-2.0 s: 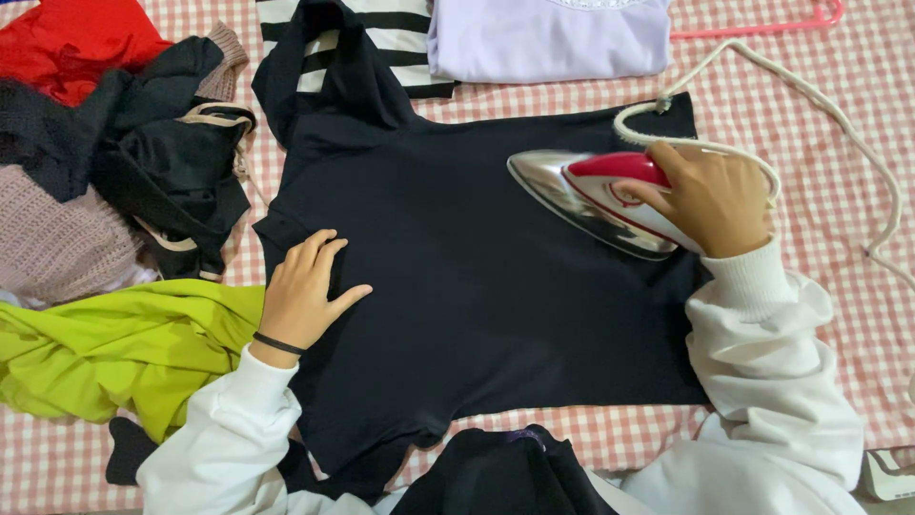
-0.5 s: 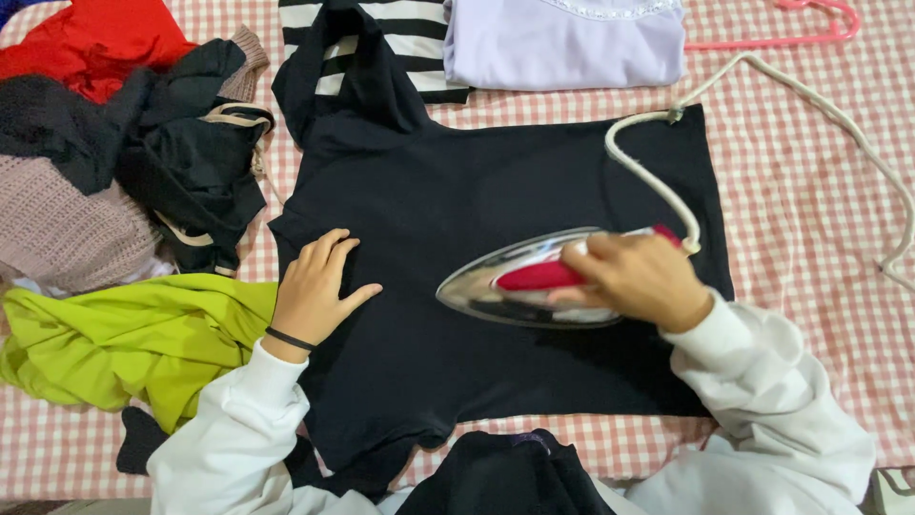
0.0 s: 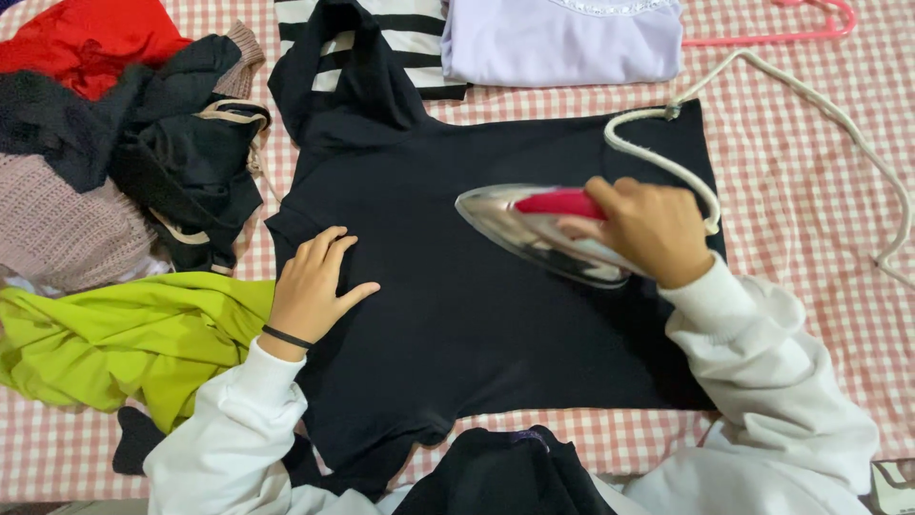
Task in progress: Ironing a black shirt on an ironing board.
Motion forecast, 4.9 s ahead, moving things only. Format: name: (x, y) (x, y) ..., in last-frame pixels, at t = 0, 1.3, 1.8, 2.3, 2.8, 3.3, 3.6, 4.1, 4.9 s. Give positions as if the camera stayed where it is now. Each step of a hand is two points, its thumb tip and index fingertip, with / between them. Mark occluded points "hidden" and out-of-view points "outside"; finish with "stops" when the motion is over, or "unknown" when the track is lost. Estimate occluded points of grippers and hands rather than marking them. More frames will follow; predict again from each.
red and white iron: (565, 232) (875, 139) (869, 143) (843, 153) stops
black long-sleeved shirt: (472, 272) (472, 272) (472, 272) (472, 272) (483, 262) (486, 248) (485, 249) (504, 385) (490, 296)
left hand: (374, 285)/(352, 241) (369, 286)/(347, 242) (372, 284)/(351, 237) (452, 436)/(423, 400) (374, 401)/(377, 385) (294, 389)/(309, 347) (242, 395)/(266, 332) (191, 506)/(242, 440) (225, 200)/(259, 164)
right hand: (572, 227)/(599, 201) outside outside outside/(878, 215) (636, 393)/(628, 375) (698, 341)/(669, 301) (834, 340)/(765, 291) (834, 348)/(817, 341) (751, 215)/(735, 215)

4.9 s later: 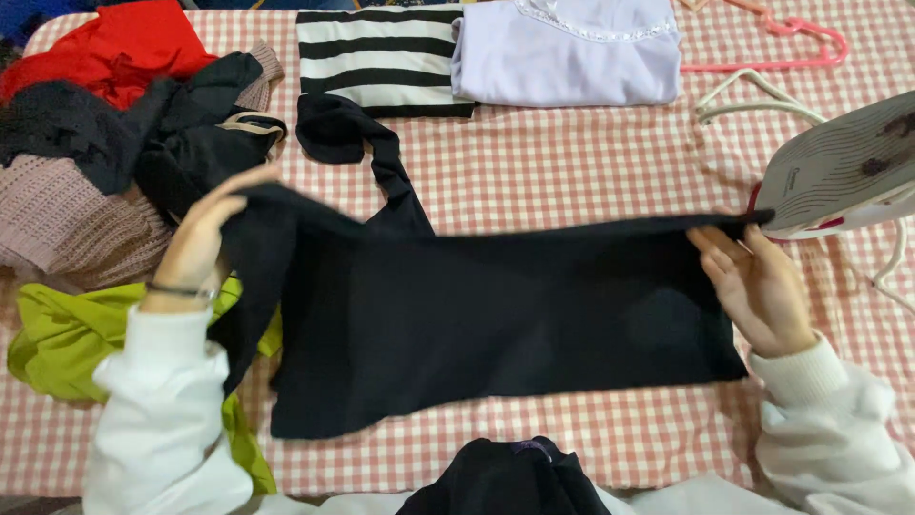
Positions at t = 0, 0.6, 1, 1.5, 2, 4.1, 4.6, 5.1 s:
black long-sleeved shirt: (493, 308) (496, 221) (496, 221) (499, 198) (501, 174) (485, 310) (484, 319) (485, 321)
left hand: (238, 210)/(272, 176) (332, 94)/(289, 43) (386, 261)/(375, 242) (390, 281)/(386, 273) (449, 238)/(430, 205) (140, 338)/(158, 261) (125, 338)/(148, 297) (115, 316)/(188, 246)
right hand: (753, 232)/(738, 231) (704, 118)/(698, 98) (631, 302)/(613, 266) (682, 247)/(693, 251) (630, 215)/(633, 181) unknown

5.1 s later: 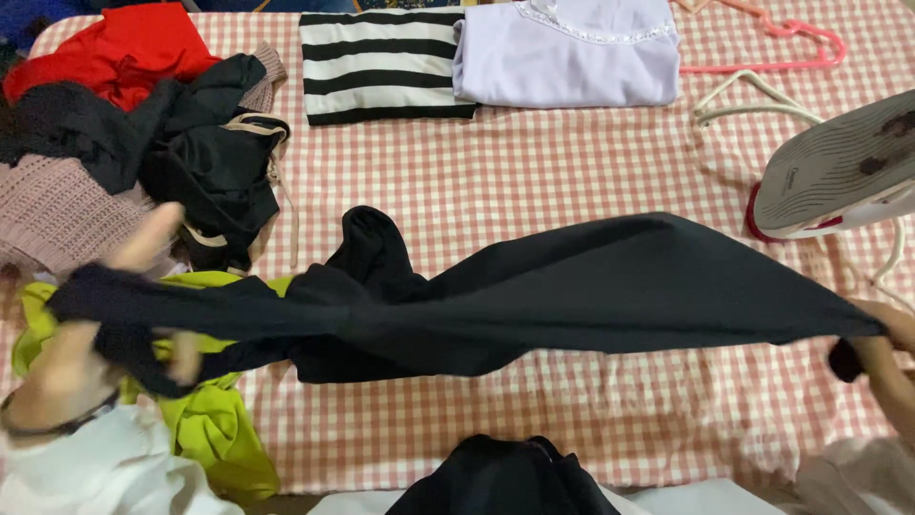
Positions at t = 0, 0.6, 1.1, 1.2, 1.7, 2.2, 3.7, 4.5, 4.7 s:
black long-sleeved shirt: (486, 308) (460, 251) (476, 218) (475, 200) (485, 73) (487, 256) (502, 277) (507, 261) (505, 261)
left hand: (122, 297)/(193, 232) (154, 135)/(213, 110) (203, 92)/(289, 102) (207, 57)/(285, 61) (114, 216)/(112, 179) (300, 423)/(279, 433) (347, 143)/(328, 158) (341, 107)/(324, 111) (376, 133)/(349, 137)
right hand: (839, 325)/(816, 316) (742, 248)/(734, 221) (766, 152)/(739, 135) (742, 107)/(719, 88) (893, 157)/(909, 81) (775, 339)/(737, 329) (647, 137)/(641, 112) (675, 134)/(665, 104) (674, 133)/(675, 115)

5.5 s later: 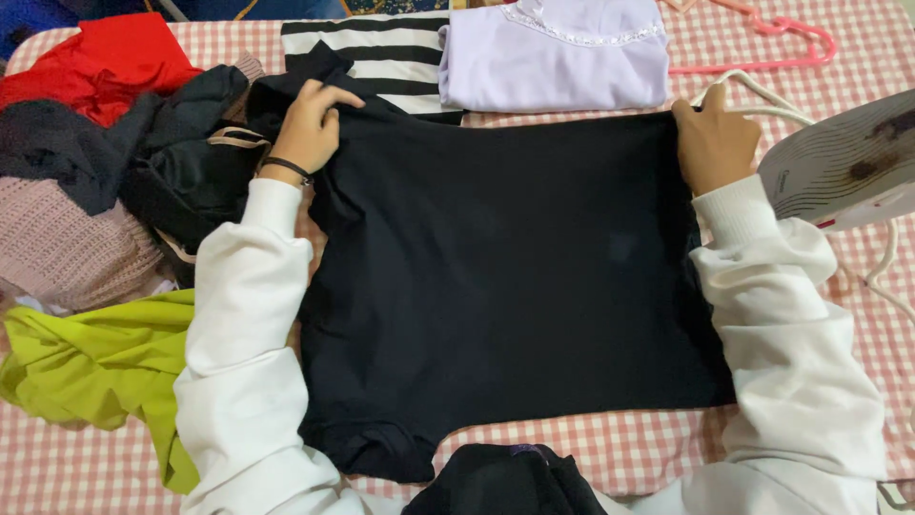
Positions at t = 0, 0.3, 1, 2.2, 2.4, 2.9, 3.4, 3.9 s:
left hand: (328, 117)/(354, 103) (355, 118)/(369, 77) (327, 196)/(314, 195) (292, 300)/(283, 293) (269, 302)/(253, 288) (352, 475)/(337, 439) (302, 502)/(316, 494) (331, 421)/(307, 370)
right hand: (689, 117)/(691, 113) (671, 112)/(679, 120) (662, 264)/(664, 238) (671, 295)/(667, 258) (672, 295)/(667, 259) (675, 400)/(705, 354) (740, 399)/(744, 385) (714, 328)/(737, 294)

